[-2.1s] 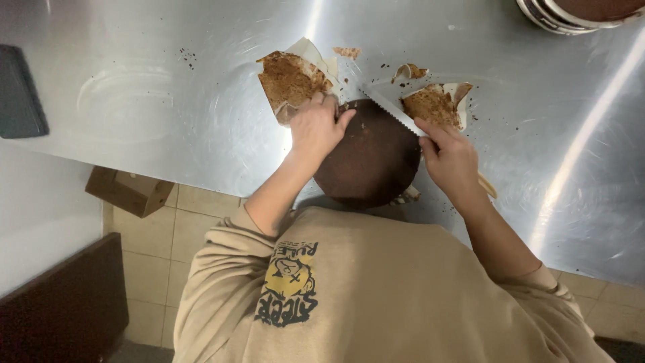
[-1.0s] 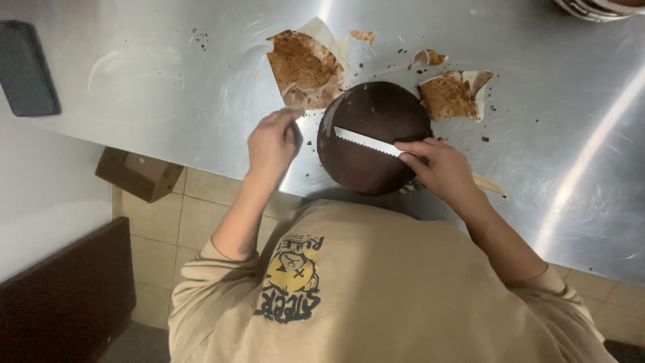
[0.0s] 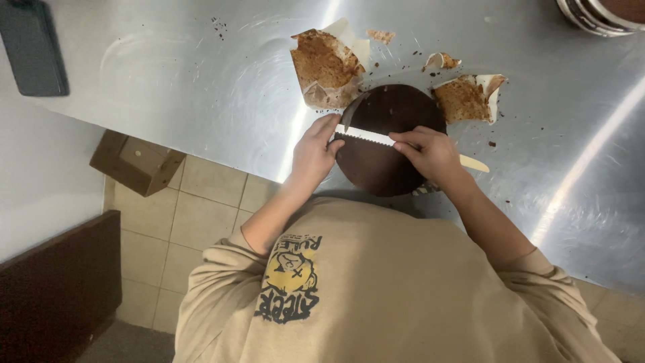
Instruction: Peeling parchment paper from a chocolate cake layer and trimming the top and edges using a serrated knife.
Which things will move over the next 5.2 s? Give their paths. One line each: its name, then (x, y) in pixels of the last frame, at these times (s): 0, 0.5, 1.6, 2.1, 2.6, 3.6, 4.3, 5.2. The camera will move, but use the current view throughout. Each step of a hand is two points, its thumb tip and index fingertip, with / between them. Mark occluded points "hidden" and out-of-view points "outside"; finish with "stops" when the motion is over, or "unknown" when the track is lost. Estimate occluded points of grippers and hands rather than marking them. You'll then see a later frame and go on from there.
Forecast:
serrated knife with cream handle: (410, 146) (429, 136) (423, 153) (425, 134) (411, 128) (426, 147) (425, 139) (419, 135)
thin curled parchment strip: hidden hidden (330, 116) (328, 115) (324, 116) (323, 99) (280, 20) (280, 20)
left hand: (343, 145)/(339, 120) (349, 135)/(345, 113) (314, 102)/(316, 90) (329, 138)/(324, 117) (328, 140)/(322, 119) (325, 94)/(321, 92) (336, 111)/(333, 96) (338, 114)/(334, 97)
right hand: (398, 146)/(394, 137) (422, 137)/(420, 124) (409, 156)/(409, 139) (402, 138)/(398, 126) (395, 133)/(392, 123) (415, 149)/(413, 136) (408, 138)/(409, 124) (397, 133)/(399, 120)

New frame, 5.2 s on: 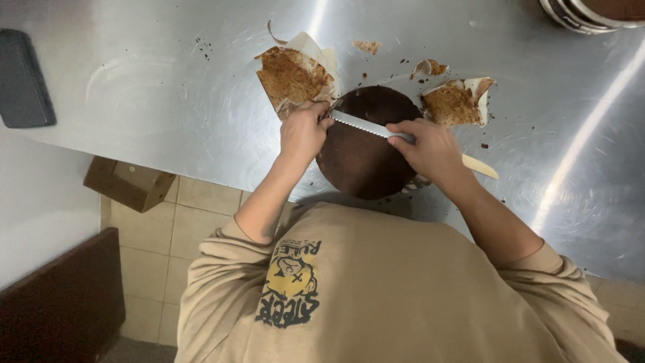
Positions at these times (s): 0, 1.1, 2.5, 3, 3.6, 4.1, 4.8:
serrated knife with cream handle: (411, 140) (427, 141) (424, 150) (420, 152) (420, 147) (419, 137) (412, 131)
left hand: (332, 122)/(328, 106) (328, 115)/(323, 115) (309, 107)/(321, 93) (328, 104)/(322, 106) (315, 100)/(321, 88) (327, 112)/(328, 103) (327, 112)/(328, 100)
right hand: (390, 139)/(391, 127) (416, 144)/(416, 130) (413, 153)/(412, 140) (410, 155)/(408, 142) (405, 147)/(405, 133) (399, 136)/(398, 124) (391, 130)/(389, 118)

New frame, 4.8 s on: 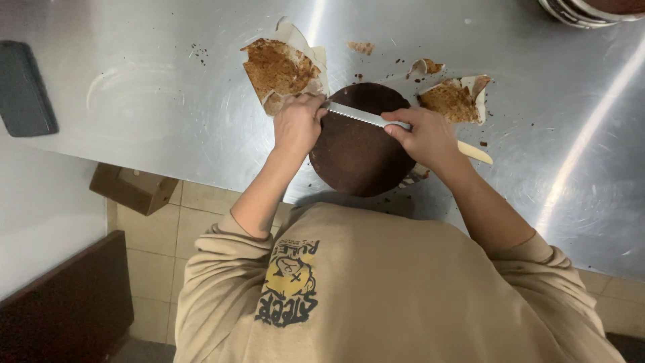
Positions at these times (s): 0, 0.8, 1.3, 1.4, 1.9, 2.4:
serrated knife with cream handle: (408, 129) (431, 134) (447, 118) (439, 125) (426, 139) (415, 144)
left hand: (324, 112)/(324, 100) (313, 88)/(324, 77) (327, 104)/(331, 94) (334, 103)/(336, 95) (336, 101)/(343, 92) (338, 99)/(343, 90)
right hand: (387, 128)/(385, 117) (416, 135)/(418, 118) (431, 114)/(430, 100) (425, 124)/(425, 109) (411, 140)/(410, 123) (404, 144)/(404, 127)

